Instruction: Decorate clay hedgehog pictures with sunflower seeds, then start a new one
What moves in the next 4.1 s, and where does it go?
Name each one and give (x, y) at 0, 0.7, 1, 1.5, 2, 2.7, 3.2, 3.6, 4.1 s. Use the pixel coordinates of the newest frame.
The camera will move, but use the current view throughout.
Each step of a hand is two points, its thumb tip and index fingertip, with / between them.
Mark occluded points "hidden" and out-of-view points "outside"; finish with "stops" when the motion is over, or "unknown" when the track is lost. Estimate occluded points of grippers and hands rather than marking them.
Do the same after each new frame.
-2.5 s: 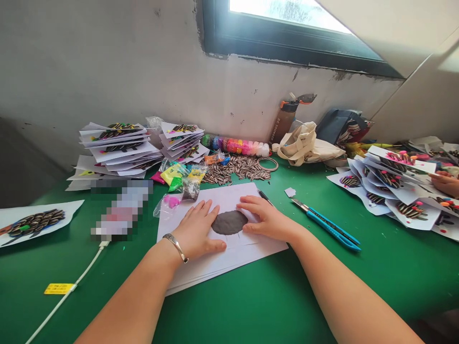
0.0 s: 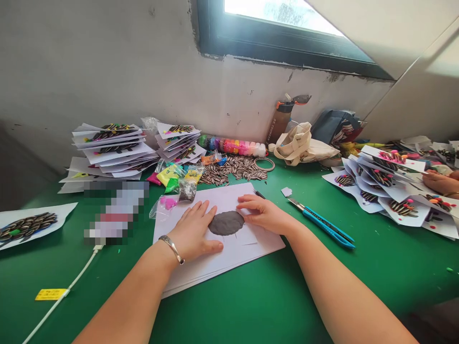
right hand: (245, 218)/(236, 210) (245, 216)/(236, 209) (240, 226)/(233, 209) (240, 221)/(233, 208) (238, 227)/(232, 207) (235, 229)/(231, 206) (224, 229)/(226, 205) (221, 224)/(221, 199) (212, 256)/(209, 217)

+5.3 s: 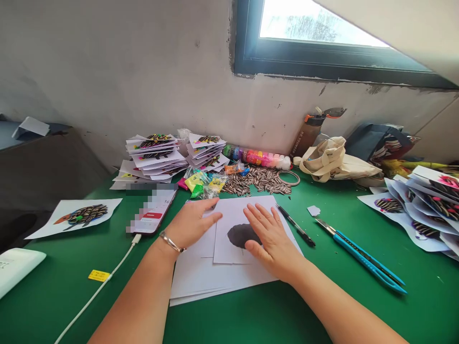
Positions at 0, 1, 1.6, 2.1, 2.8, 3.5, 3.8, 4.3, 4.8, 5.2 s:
clear plastic bag of pink clay: hidden (194, 211) (231, 213) (250, 223) (250, 229) (246, 232) (243, 230) stops
left hand: (221, 213)/(219, 200) (193, 207)/(192, 198) (227, 203)/(224, 198) (247, 214)/(246, 217) (249, 216)/(246, 227) (251, 223)/(247, 231) (246, 215)/(242, 227) (252, 221)/(247, 229) (248, 214)/(244, 223) (245, 208)/(241, 225)
right hand: (246, 242)/(244, 211) (249, 232)/(243, 217) (244, 237)/(238, 221) (259, 230)/(263, 242) (264, 223)/(270, 244) (260, 228)/(260, 243) (261, 225)/(258, 238) (262, 223)/(265, 242) (261, 224)/(256, 229) (258, 227)/(259, 238)

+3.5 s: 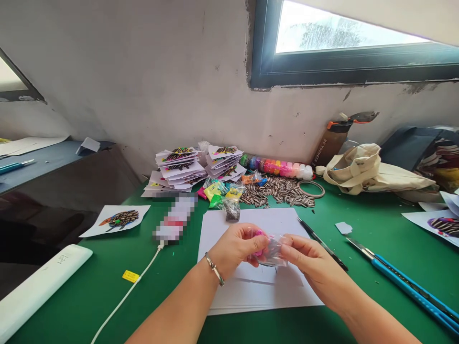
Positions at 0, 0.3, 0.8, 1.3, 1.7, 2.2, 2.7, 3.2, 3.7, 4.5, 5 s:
clear plastic bag of pink clay: (268, 247) (263, 245) (267, 246) (265, 243) (265, 243) (271, 247) (271, 244) (273, 251) (274, 249) (276, 254) (277, 261)
left hand: (272, 238)/(268, 245) (267, 228)/(262, 241) (273, 235)/(268, 243) (269, 228)/(264, 237) (266, 221)/(261, 238) (273, 235)/(266, 244) (278, 246)/(274, 247) (278, 251)/(274, 260) (277, 245)/(278, 254) (282, 249)/(286, 259) (280, 244)/(279, 254)
right hand: (283, 244)/(283, 260) (283, 241)/(280, 254) (285, 239)/(288, 260) (283, 240)/(278, 244) (280, 243)/(282, 255) (286, 243)/(283, 246) (279, 244)/(275, 238) (279, 249)/(278, 256) (280, 248)/(277, 243) (285, 251)/(286, 259) (283, 259)/(276, 259)

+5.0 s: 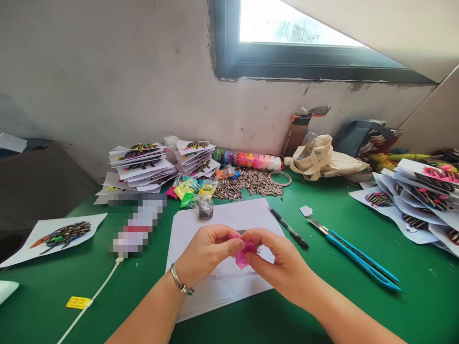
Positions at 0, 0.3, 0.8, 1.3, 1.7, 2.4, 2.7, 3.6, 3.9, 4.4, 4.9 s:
clear plastic bag of pink clay: (244, 256) (241, 262) (241, 260) (239, 261) (235, 259) (231, 246) (213, 227) (198, 205) (197, 210) stops
left hand: (245, 239)/(245, 248) (245, 237)/(236, 258) (242, 230)/(238, 255) (241, 232)/(239, 253) (241, 230)/(233, 253) (230, 219)/(226, 241) (210, 206)/(205, 227) (192, 203)/(187, 196) (190, 200)/(191, 198) (194, 200)/(196, 200) (226, 214)/(227, 220)
right hand: (249, 253)/(241, 255) (245, 256)/(244, 256) (247, 252)/(237, 259) (247, 251)/(238, 257) (250, 263)/(248, 263) (259, 229)/(257, 228) (260, 228)/(259, 221) (253, 236)/(251, 235) (251, 235)/(252, 242) (254, 229)/(255, 239) (255, 228)/(250, 240)

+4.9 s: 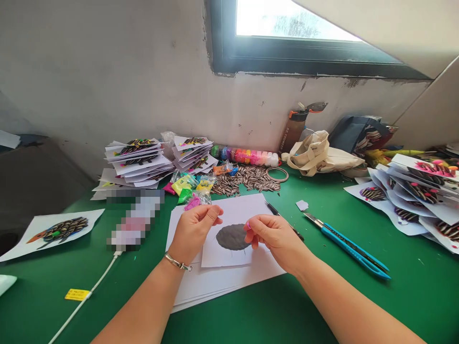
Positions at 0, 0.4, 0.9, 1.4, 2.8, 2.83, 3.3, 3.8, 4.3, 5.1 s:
small piece of pink clay: (247, 226) (246, 226) (245, 225) (243, 224) (230, 227) (229, 227) (218, 240) (213, 243) (209, 247) (209, 248)
left hand: (222, 207)/(223, 214) (244, 223)/(251, 235) (243, 227)/(249, 237) (242, 225)/(246, 231) (234, 220)/(235, 230) (233, 220)/(235, 229) (209, 212)/(212, 220) (209, 222)/(217, 220) stops
right hand: (250, 220)/(246, 232) (246, 228)/(241, 220) (241, 229)/(234, 230) (247, 218)/(234, 232) (240, 228)/(230, 229) (239, 228)/(229, 230) (224, 236)/(218, 245) (218, 241)/(212, 243) (221, 250)/(213, 248) (215, 261)/(209, 252)

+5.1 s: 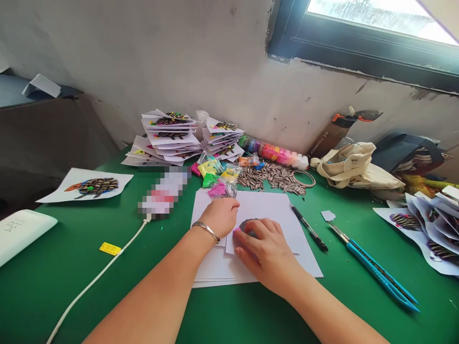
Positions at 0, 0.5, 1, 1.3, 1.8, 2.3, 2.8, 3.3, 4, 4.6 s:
right hand: (242, 247)/(235, 237) (238, 248)/(232, 233) (238, 253)/(235, 237) (241, 250)/(240, 241) (244, 247)/(241, 241) (243, 243)/(239, 236) (244, 242)/(240, 237) (244, 249)/(239, 242) (238, 251)/(238, 239) (238, 259)/(237, 245)

